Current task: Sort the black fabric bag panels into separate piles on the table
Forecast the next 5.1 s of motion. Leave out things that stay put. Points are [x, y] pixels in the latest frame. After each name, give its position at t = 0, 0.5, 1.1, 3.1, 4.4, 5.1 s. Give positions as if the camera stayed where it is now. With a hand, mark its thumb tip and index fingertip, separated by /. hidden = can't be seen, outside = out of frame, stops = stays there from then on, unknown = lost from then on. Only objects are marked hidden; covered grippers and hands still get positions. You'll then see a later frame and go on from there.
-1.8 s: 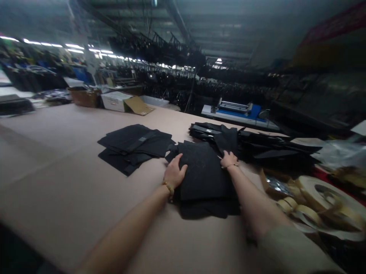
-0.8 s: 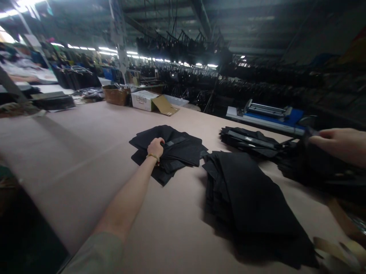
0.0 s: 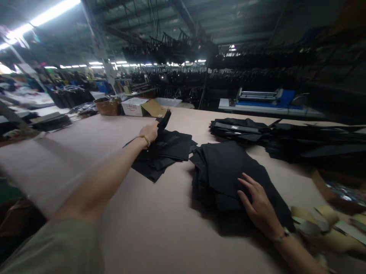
black fabric bag panel: [160, 126] [248, 153] [242, 167] hidden hidden hidden
black fabric bag panel: hidden [160, 145] [158, 138] hidden hidden hidden
black fabric bag panel: hidden hidden hidden hidden [176, 143] [264, 146]
left hand: [158, 129]/[159, 125] [222, 150]/[222, 149] [162, 146]/[158, 143] unknown
right hand: [239, 191]/[237, 179] [287, 169]/[293, 146] [225, 179]/[223, 171] [229, 177]/[238, 163] [224, 178]/[223, 169] [234, 193]/[234, 187]

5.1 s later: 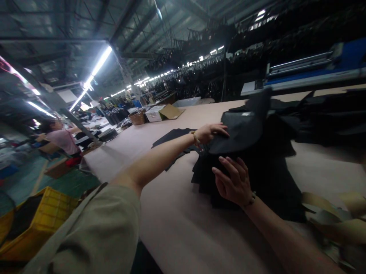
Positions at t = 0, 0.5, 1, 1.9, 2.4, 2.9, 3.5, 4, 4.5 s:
black fabric bag panel: [246, 128] [227, 144] [227, 144] hidden hidden hidden hidden hidden hidden
black fabric bag panel: [172, 138] [172, 138] [177, 129] [235, 152] [235, 152] hidden hidden hidden hidden
black fabric bag panel: hidden hidden hidden [177, 142] [191, 122] [248, 150] [256, 158] hidden hidden
black fabric bag panel: hidden hidden hidden hidden hidden [170, 139] [184, 138] [235, 140] [243, 151]
left hand: [215, 134]/[227, 136] [188, 149]/[190, 142] [184, 123]/[182, 121] [187, 153]/[187, 147] [190, 120]/[189, 124] [212, 127]/[214, 134] [188, 138]/[185, 139] [221, 114]/[223, 122] [188, 150]/[186, 149]

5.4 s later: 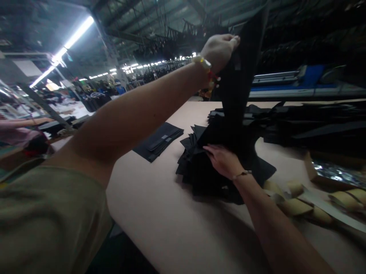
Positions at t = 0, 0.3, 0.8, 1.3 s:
black fabric bag panel: [243, 80] [236, 113] [228, 151] [228, 151]
black fabric bag panel: [159, 139] [159, 139] [159, 139] [160, 128]
right hand: [209, 153]/[204, 147] [192, 167]/[191, 156] [202, 159]/[205, 149] [202, 158]/[206, 148]

